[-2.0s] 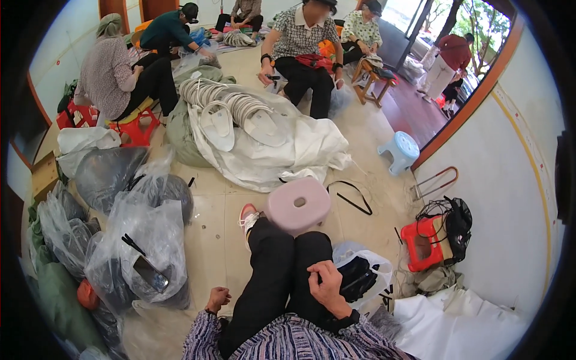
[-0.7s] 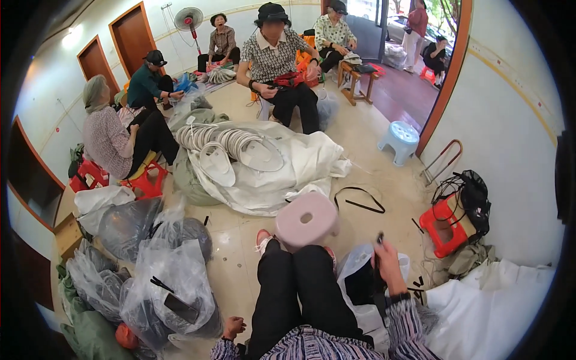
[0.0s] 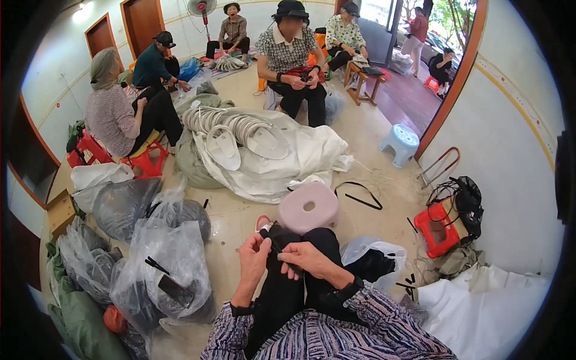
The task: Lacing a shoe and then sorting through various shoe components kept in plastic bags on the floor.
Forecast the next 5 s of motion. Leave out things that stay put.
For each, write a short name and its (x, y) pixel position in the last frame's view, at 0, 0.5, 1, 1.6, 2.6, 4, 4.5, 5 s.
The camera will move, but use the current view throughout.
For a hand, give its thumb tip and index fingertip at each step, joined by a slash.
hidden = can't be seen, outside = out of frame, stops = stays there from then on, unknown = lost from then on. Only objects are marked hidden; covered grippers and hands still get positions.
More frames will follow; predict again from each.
short black strap: (275, 241) (340, 226) (361, 205) (319, 132) hidden hidden hidden hidden
left hand: (270, 239)/(269, 240) (286, 237)/(287, 239) (287, 240)/(289, 242) (280, 246)/(282, 245) (282, 240)/(286, 242) (187, 288)/(173, 294) (233, 308)/(235, 310) (240, 289)/(244, 291)
right hand: (281, 256)/(282, 262) (347, 250)/(343, 256) (359, 223)/(356, 217) (317, 144)/(314, 143) (309, 258)/(308, 236) (319, 255)/(318, 234) (384, 280)/(382, 277) (380, 292)/(383, 286)

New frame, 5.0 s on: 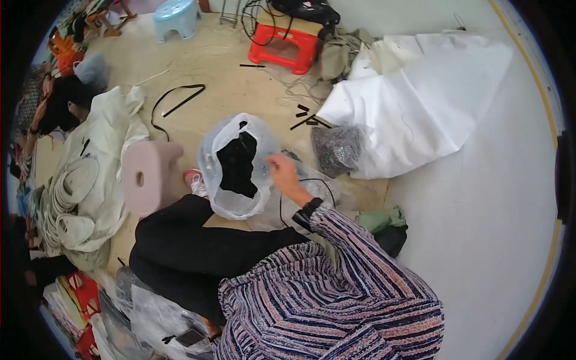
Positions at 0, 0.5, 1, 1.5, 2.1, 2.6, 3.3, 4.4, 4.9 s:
large clear plastic bag with white label: (295, 198) (295, 198) (295, 198) (301, 203) (292, 212) (148, 116) (86, 169) (48, 213) (127, 196)
left hand: (194, 288)/(198, 284) (148, 297)/(151, 298) (163, 220)/(145, 205) (168, 242)/(167, 229) (166, 244)/(155, 236) (121, 253)/(104, 242) (69, 261)/(67, 248) (55, 297)/(47, 285) (143, 267)/(139, 268)
right hand: (273, 166)/(269, 160) (355, 158)/(357, 157) (342, 156)/(344, 145) (305, 227)/(300, 219) (300, 203)/(299, 198) unknown

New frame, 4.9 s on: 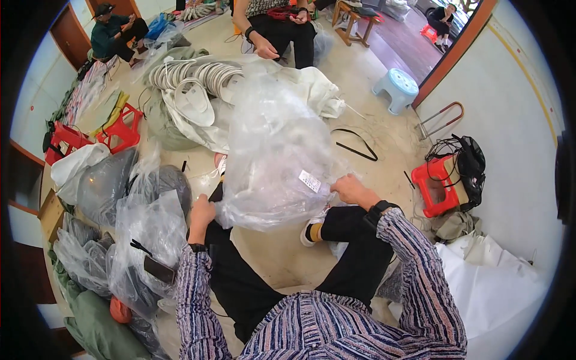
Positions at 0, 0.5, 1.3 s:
large clear plastic bag with white label: (275, 157) (282, 168) (280, 173)
left hand: (210, 204)/(205, 198) (278, 221)/(275, 200) (280, 207)/(277, 200)
right hand: (343, 194)/(334, 192) (301, 94)/(298, 95) (294, 80)/(292, 81)

